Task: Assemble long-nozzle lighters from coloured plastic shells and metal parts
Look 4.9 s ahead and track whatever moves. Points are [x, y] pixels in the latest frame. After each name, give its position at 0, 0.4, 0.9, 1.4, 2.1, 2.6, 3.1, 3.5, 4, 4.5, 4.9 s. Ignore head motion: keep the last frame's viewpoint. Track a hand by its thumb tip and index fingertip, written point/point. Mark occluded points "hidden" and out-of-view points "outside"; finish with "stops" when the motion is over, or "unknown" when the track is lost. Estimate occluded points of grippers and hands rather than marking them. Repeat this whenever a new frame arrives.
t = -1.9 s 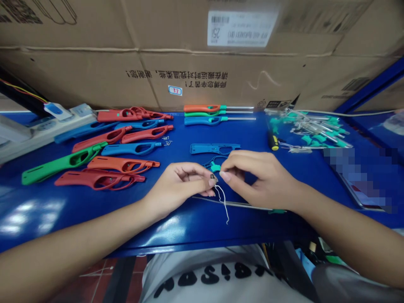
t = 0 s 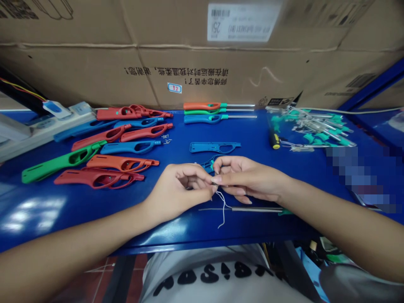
black piezo igniter with white wires: [214, 185] [211, 178] [198, 160] [194, 155] [200, 163] [205, 168] [214, 186] [216, 187] [214, 186] [213, 184] [212, 182]
small green plastic trigger: [213, 164] [213, 164] [219, 165] [226, 161] [239, 155] [239, 155] hidden hidden hidden hidden hidden
blue lighter shell half: [214, 147] [214, 147] [214, 147] [214, 147] [214, 147] [214, 147] [214, 147] [214, 147] [214, 147] [205, 148] [204, 148]
left hand: [217, 192]/[216, 186] [215, 186]/[212, 180] [203, 161]/[199, 161] [197, 156]/[194, 155] [204, 168]/[201, 164] [209, 176]/[204, 169] [218, 192]/[215, 187] [220, 194]/[216, 189] [219, 190]/[215, 187] [219, 189]/[215, 185] [217, 188]/[214, 184]
right hand: [212, 178]/[218, 173] [229, 164]/[224, 159] [222, 167]/[218, 164] [234, 150]/[230, 149] [206, 179]/[196, 170] [211, 169]/[203, 168] [213, 163]/[207, 163] [213, 164]/[209, 162] [217, 162]/[211, 162] [213, 159]/[214, 162] [213, 160]/[213, 159]

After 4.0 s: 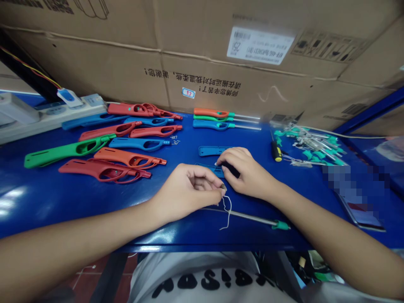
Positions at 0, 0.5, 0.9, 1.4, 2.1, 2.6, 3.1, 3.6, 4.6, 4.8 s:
black piezo igniter with white wires: [223, 189] [222, 187] [221, 186] [220, 185] [223, 184] [223, 186] [221, 185] [222, 182] stops
left hand: [228, 194]/[224, 191] [227, 193]/[223, 189] [226, 192]/[222, 187] [225, 190]/[222, 185] [225, 193]/[222, 187] [226, 195]/[223, 189] [225, 191]/[223, 186] [223, 189]/[221, 184] [224, 185]/[224, 183] [224, 185]/[224, 183]
right hand: [224, 167]/[218, 167] [219, 164]/[219, 167] [219, 165]/[219, 164] [219, 165]/[221, 166] [228, 180]/[224, 180] [229, 183]/[222, 184] [231, 184]/[217, 186] [232, 187]/[214, 178] [221, 193]/[215, 176] [221, 192]/[215, 177]

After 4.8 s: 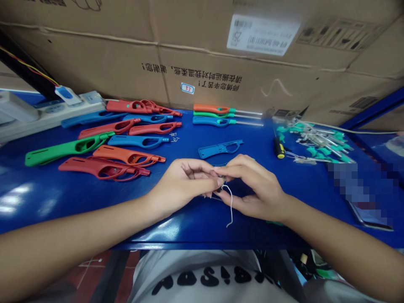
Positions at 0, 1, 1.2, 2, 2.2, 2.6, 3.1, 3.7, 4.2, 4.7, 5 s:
left hand: [224, 183]/[224, 181] [228, 184]/[229, 179] [228, 183]/[229, 180] [231, 181]/[229, 184] [231, 180]/[229, 188] [230, 181]/[231, 189] [228, 181]/[231, 187] [229, 182]/[228, 185] [230, 187]/[228, 188] [229, 185]/[229, 185] [225, 179]/[226, 178]
right hand: [221, 190]/[214, 175] [222, 189]/[220, 176] [223, 188]/[221, 173] [223, 188]/[223, 170] [223, 190]/[222, 172] [222, 189]/[219, 172] [221, 192]/[220, 173] [240, 185]/[224, 174] [228, 182]/[232, 182] [227, 175]/[228, 175] [241, 187]/[235, 185]

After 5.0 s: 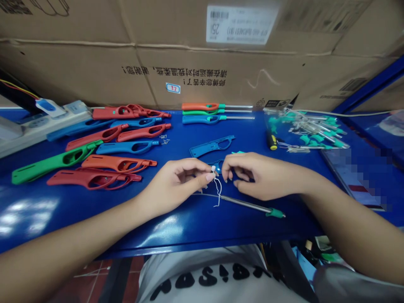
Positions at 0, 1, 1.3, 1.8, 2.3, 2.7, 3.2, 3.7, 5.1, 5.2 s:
black piezo igniter with white wires: [213, 172] [194, 161] [210, 171] [206, 169] [192, 158] [205, 167] [209, 167] [211, 170] [210, 176] [210, 176]
metal nozzle tube with green tip: [251, 205] [237, 165] [239, 158] [241, 157] [239, 169] [232, 193] [228, 185] [235, 184] hidden hidden
left hand: [215, 178]/[216, 177] [195, 153]/[199, 147] [204, 159]/[203, 152] [212, 174]/[211, 163] [197, 150]/[198, 146] [209, 164]/[211, 159] [209, 165]/[211, 161] [211, 168]/[214, 168] [215, 172]/[211, 178] [215, 172]/[212, 178]
right hand: [234, 184]/[228, 182] [232, 172]/[234, 168] [229, 163]/[234, 161] [230, 161]/[234, 159] [224, 176]/[228, 177] [216, 179]/[215, 175] [215, 174]/[217, 170] [215, 161]/[220, 175] [226, 179]/[219, 182] [224, 179]/[218, 181]

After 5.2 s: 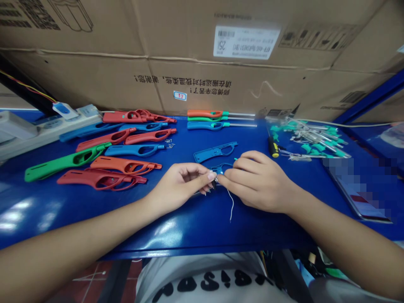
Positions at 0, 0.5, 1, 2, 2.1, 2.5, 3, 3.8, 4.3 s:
black piezo igniter with white wires: [214, 181] [214, 179] [213, 180] [213, 181] [213, 181] [214, 182] [214, 190] [211, 190] [210, 189]
left hand: [219, 177]/[216, 183] [216, 174]/[214, 179] [218, 173]/[213, 183] [218, 175]/[214, 183] [216, 175]/[215, 181] [217, 177]/[217, 181] [218, 184]/[218, 190] [216, 183]/[215, 189] [214, 183]/[214, 188]
right hand: [228, 184]/[222, 185] [221, 183]/[217, 179] [224, 181]/[219, 178] [223, 181]/[221, 181] [221, 183]/[221, 179] [221, 182]/[221, 183] [224, 191]/[225, 191] [219, 189]/[223, 190] [222, 185]/[220, 188]

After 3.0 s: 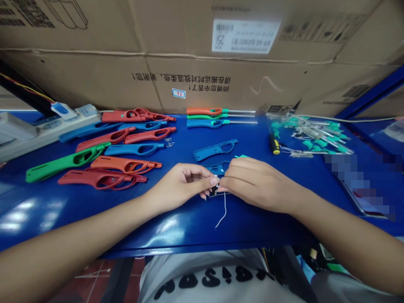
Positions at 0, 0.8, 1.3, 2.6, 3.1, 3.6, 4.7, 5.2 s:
black piezo igniter with white wires: [214, 188] [211, 188] [210, 187] [205, 183] [203, 192] [203, 190] [272, 141] [271, 156]
metal nozzle tube with green tip: hidden hidden hidden hidden [225, 179] [239, 175] [214, 185] [216, 178]
left hand: [218, 182]/[218, 188] [216, 181]/[215, 186] [214, 181]/[214, 186] [217, 172]/[216, 181] [219, 181]/[219, 189] [220, 179]/[221, 189] [221, 186]/[225, 184] [219, 178]/[220, 181]
right hand: [224, 189]/[225, 189] [220, 187]/[223, 188] [222, 183]/[220, 186] [222, 176]/[220, 178] [223, 179]/[220, 180] [224, 180]/[222, 181] [233, 159]/[236, 164] [230, 169]/[232, 174]

